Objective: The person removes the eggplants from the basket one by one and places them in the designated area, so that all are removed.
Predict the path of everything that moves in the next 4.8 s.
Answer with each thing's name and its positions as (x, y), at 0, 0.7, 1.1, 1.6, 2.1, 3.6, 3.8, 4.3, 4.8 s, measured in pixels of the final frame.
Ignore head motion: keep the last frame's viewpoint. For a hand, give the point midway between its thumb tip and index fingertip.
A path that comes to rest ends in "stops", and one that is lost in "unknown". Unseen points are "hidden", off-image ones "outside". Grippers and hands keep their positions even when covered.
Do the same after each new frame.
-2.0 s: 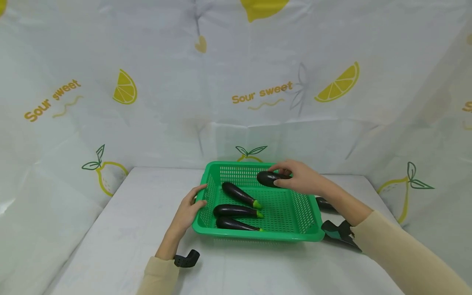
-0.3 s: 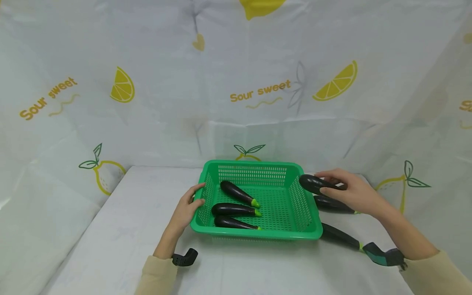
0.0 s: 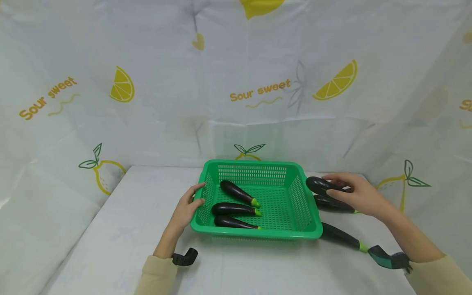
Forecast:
dark purple eggplant: (325, 187) (336, 199) (342, 207) (339, 213) (338, 217) (355, 220) stops
right hand: (332, 186) (345, 197) (346, 204) (341, 210) (336, 214) (334, 206) (332, 205) (320, 203) (313, 202)

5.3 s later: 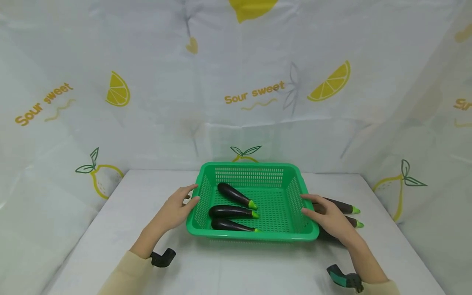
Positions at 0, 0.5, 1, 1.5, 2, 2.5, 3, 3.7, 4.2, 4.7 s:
left hand: (203, 192) (207, 186) (225, 182) (237, 179) (247, 180) (249, 184) (249, 189) (248, 198) stops

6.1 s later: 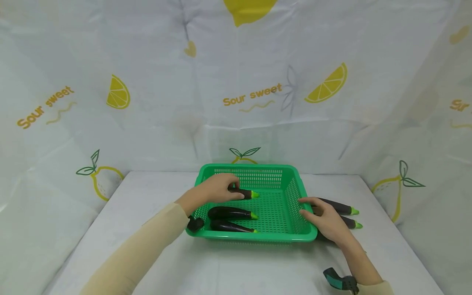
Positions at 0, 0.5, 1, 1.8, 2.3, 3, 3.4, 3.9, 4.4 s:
dark purple eggplant: (236, 193) (225, 190) (205, 184) (179, 178) (169, 183) (176, 197) (178, 199) (174, 200) (174, 200)
left hand: (246, 196) (234, 193) (215, 188) (186, 181) (175, 185) (183, 199) (185, 200) (183, 194) (187, 185)

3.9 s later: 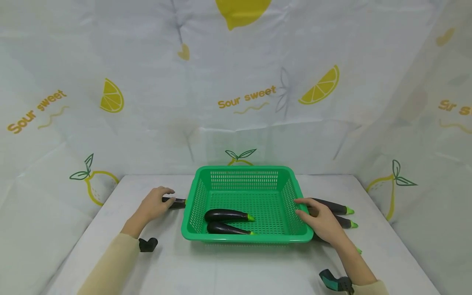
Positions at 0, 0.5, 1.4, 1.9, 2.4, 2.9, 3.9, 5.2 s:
left hand: (179, 196) (182, 188) (204, 188) (220, 198) (232, 204) (239, 210) (242, 217) (243, 209)

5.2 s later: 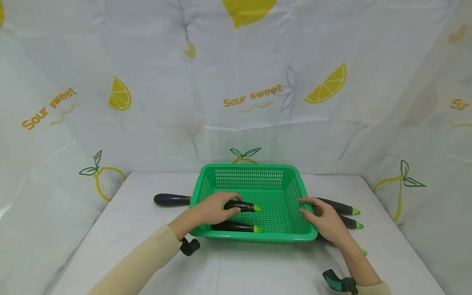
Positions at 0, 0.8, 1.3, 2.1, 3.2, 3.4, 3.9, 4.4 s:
dark purple eggplant: (237, 206) (222, 200) (207, 193) (181, 187) (170, 193) (171, 196) (174, 202) (174, 207)
left hand: (247, 207) (232, 200) (217, 194) (191, 188) (177, 194) (179, 197) (183, 204) (184, 208)

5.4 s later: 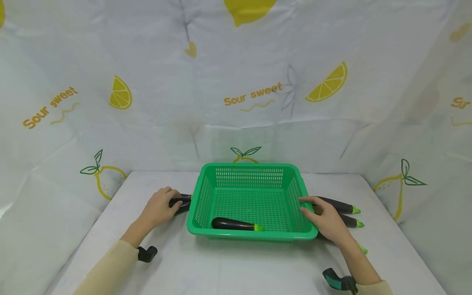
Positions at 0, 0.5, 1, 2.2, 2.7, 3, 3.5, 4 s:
left hand: (185, 201) (188, 194) (197, 193) (236, 205) (241, 208) (244, 209) (248, 213) (251, 219)

